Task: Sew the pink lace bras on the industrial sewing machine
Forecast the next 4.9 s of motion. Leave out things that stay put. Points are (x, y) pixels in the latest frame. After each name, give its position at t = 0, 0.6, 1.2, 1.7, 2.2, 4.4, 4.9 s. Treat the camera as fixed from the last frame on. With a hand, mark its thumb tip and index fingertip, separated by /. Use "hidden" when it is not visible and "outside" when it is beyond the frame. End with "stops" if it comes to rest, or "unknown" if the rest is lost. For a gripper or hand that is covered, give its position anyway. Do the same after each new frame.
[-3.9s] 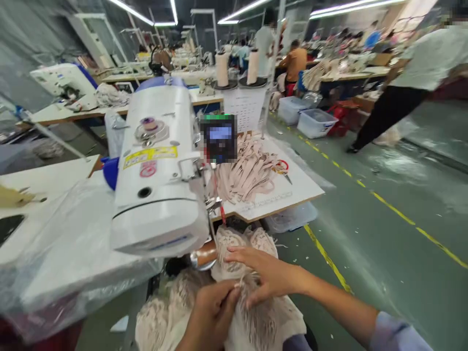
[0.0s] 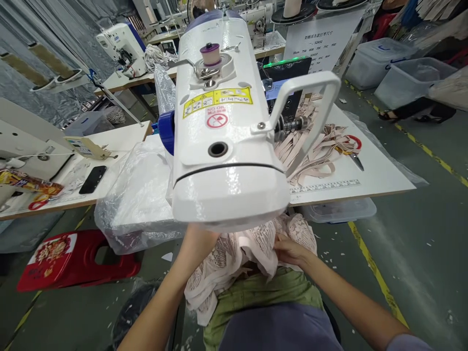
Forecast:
pink lace bra: (241, 252) (252, 246) (264, 274) (249, 255) (252, 254) (296, 241) (296, 241)
left hand: (226, 218)/(224, 220) (224, 219)/(220, 229) (246, 250)/(242, 259) (236, 218)/(231, 222) (221, 225)/(219, 229) unknown
right hand: (269, 240)/(251, 233) (284, 217)/(275, 213) (255, 252)/(257, 258) (249, 223)/(262, 232) (261, 224)/(279, 232) (226, 249)/(224, 239) unknown

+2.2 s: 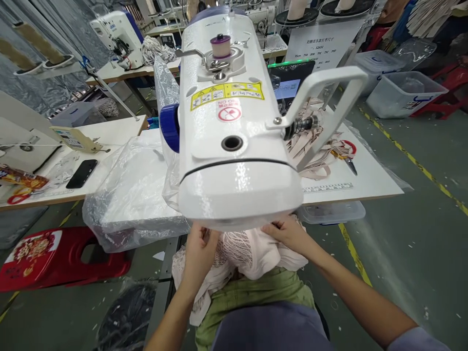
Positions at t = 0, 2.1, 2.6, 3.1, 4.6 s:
pink lace bra: (249, 253) (296, 239) stops
pink lace bra: hidden hidden hidden (268, 282) (252, 257)
right hand: (259, 224)/(276, 232) (221, 249)/(219, 239) unknown

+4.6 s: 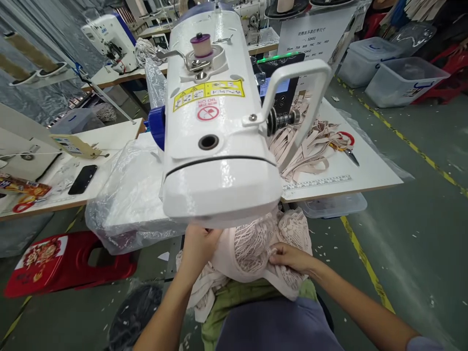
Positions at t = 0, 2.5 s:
pink lace bra: (252, 253) (244, 247)
left hand: (218, 225)/(205, 240) (219, 214)/(217, 217)
right hand: (267, 262)/(264, 265) (273, 228)/(253, 214)

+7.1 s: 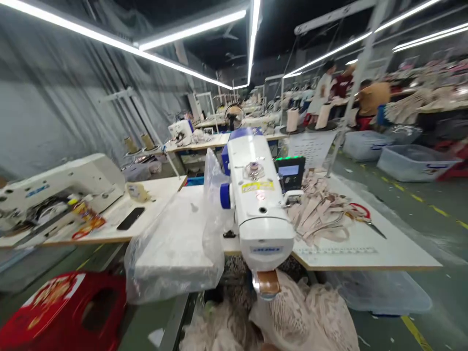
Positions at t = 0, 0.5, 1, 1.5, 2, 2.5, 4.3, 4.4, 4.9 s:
pink lace bra: hidden hidden outside (281, 322) (272, 324) (277, 326) outside stops

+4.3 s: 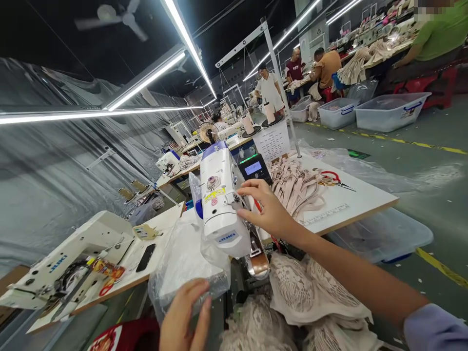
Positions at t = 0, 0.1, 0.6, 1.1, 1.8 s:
left hand: (206, 307)/(210, 291) (199, 275)/(206, 260) (234, 204)/(233, 206) (234, 211)/(230, 217) (211, 207)/(212, 206)
right hand: (241, 209)/(237, 193) (236, 209)/(233, 194) (233, 212)/(236, 211) (228, 217)/(231, 211) (240, 213)/(237, 198)

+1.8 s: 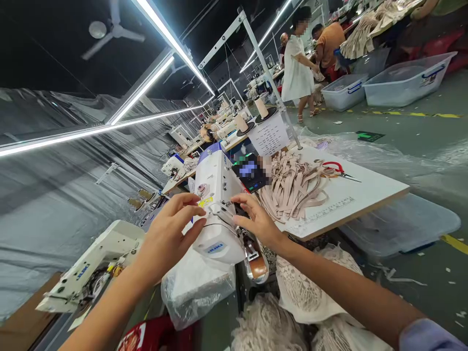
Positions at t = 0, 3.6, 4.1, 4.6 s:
left hand: (200, 217)/(202, 217) (248, 293)/(253, 291) (254, 287)/(255, 289) (258, 281)/(259, 284)
right hand: (234, 218)/(231, 203) (285, 247)/(280, 250) unknown

